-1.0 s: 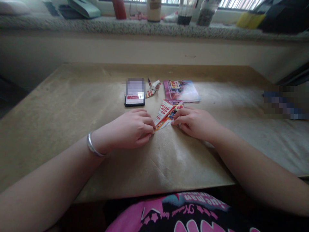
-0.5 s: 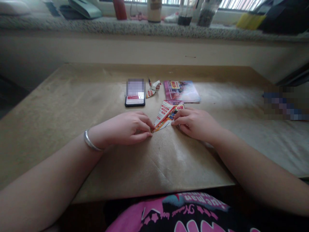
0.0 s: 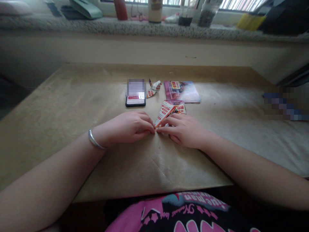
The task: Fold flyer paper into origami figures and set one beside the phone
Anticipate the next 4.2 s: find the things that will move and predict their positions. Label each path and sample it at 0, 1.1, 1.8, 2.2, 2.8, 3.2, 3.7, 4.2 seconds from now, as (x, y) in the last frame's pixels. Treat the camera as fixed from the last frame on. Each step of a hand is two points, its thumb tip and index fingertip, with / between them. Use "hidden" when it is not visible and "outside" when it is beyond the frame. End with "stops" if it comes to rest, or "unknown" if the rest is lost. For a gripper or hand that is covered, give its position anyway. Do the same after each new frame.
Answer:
colorful square flyer sheet: (169, 113) (169, 115) (169, 115) (167, 116) (166, 122) (168, 122) (167, 125) (165, 125)
left hand: (150, 132)/(156, 135) (146, 134)/(151, 138) (147, 133)/(150, 139) (151, 126)/(154, 126) (154, 130)/(161, 121) (156, 129)/(160, 118) (160, 131)/(163, 111) (154, 116)/(152, 120)
right hand: (168, 133)/(157, 131) (190, 120)/(180, 123) (191, 112)/(187, 115) (179, 116)/(173, 105) (184, 117)/(178, 119) (186, 124)/(182, 128) (173, 137)/(169, 119) (173, 135)/(169, 114)

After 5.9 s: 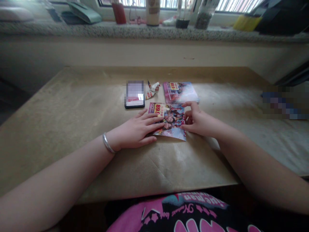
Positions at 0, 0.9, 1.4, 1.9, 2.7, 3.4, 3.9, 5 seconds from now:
colorful square flyer sheet: (168, 121) (166, 117) (165, 122) (160, 129) (164, 119) (165, 116) (164, 111) (163, 113)
left hand: (157, 138)/(168, 126) (157, 134)/(167, 128) (154, 123)/(162, 118) (151, 116)/(153, 114) (147, 114)/(149, 114) (147, 121)/(147, 120) (146, 117)/(143, 116) (148, 118)/(150, 110)
right hand: (180, 126)/(181, 109) (187, 118)/(186, 119) (179, 112)/(178, 108) (174, 116)/(173, 103) (182, 115)/(181, 116) (188, 121)/(178, 120) (179, 115)/(182, 119) (182, 124)/(181, 119)

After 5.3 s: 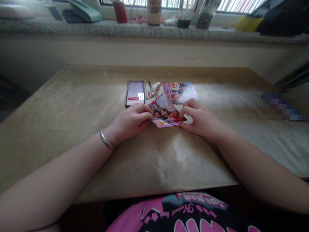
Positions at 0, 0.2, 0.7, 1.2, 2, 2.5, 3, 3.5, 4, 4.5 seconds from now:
left hand: (150, 120)/(153, 121) (149, 121)/(152, 121) (154, 133)/(159, 125) (158, 139)/(162, 129) (155, 124)/(155, 124) (153, 122)/(149, 124) (157, 123)/(156, 125) (153, 122)/(148, 124) (150, 120)/(146, 121) (151, 120)/(149, 118)
right hand: (181, 124)/(180, 119) (177, 128)/(173, 120) (178, 124)/(174, 118) (175, 129)/(170, 126) (179, 127)/(177, 128) (179, 122)/(173, 122) (177, 126)/(174, 125) (174, 126)/(168, 124) stops

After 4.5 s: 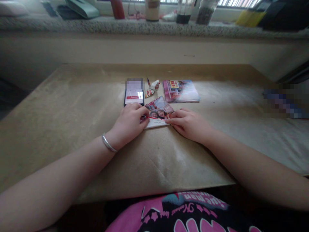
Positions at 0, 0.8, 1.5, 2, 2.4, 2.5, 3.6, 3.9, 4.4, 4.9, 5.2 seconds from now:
left hand: (150, 119)/(148, 118) (153, 125)/(152, 124) (154, 125)/(152, 123) (156, 127)/(158, 121) (156, 126)/(159, 120) (156, 127)/(160, 120) (159, 128)/(163, 121) stops
right hand: (172, 124)/(165, 123) (172, 124)/(165, 122) (172, 123)/(164, 122) (174, 123)/(168, 123) (178, 123)/(172, 125) (179, 123)/(174, 125) (180, 123)/(174, 125) (181, 123)/(174, 126) (192, 122)/(182, 126) (192, 118)/(182, 122) (182, 124)/(174, 127)

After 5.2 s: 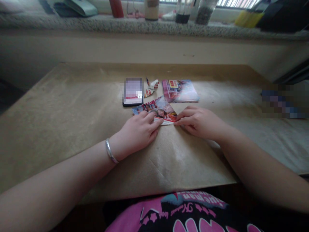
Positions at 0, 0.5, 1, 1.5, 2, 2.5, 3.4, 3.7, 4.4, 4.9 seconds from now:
left hand: (159, 129)/(163, 121) (159, 130)/(163, 121) (157, 135)/(161, 124) (155, 139)/(164, 125) (150, 131)/(151, 133) (141, 130)/(141, 134) (155, 125)/(153, 126) (157, 122)/(154, 124) (159, 122)/(153, 123) (156, 118)/(150, 119)
right hand: (182, 124)/(174, 127) (177, 126)/(168, 128) (175, 125)/(164, 127) (173, 125)/(164, 127) (174, 126)/(165, 128) (175, 125)/(166, 128) (169, 124)/(167, 123) (167, 123)/(166, 124) (174, 122)/(173, 124) (182, 118)/(182, 120)

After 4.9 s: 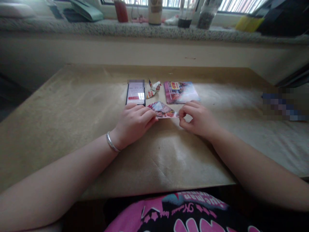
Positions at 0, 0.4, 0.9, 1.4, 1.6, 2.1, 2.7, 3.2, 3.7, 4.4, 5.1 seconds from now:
colorful square flyer sheet: (161, 111) (161, 111) (161, 112) (163, 114) (163, 113) (163, 114) (165, 115) (169, 123) (164, 123) (165, 116) (169, 113)
left hand: (157, 118)/(151, 119) (157, 119)/(152, 119) (161, 123)/(156, 122) (159, 124)/(155, 123) (156, 122)/(151, 122) (149, 119)/(146, 120) (152, 122)/(153, 123) (151, 122)/(154, 125) (150, 119)/(153, 118) (156, 130)/(159, 121) (154, 122)/(152, 122)
right hand: (182, 118)/(182, 120) (188, 117)/(188, 118) (171, 122)/(171, 124) (174, 125)/(174, 127) (177, 125)/(177, 127) (179, 127)/(181, 129) (179, 118)/(175, 119) (186, 113)/(178, 113) (182, 119)/(175, 119) (180, 121)/(177, 118) (175, 131)/(172, 122)

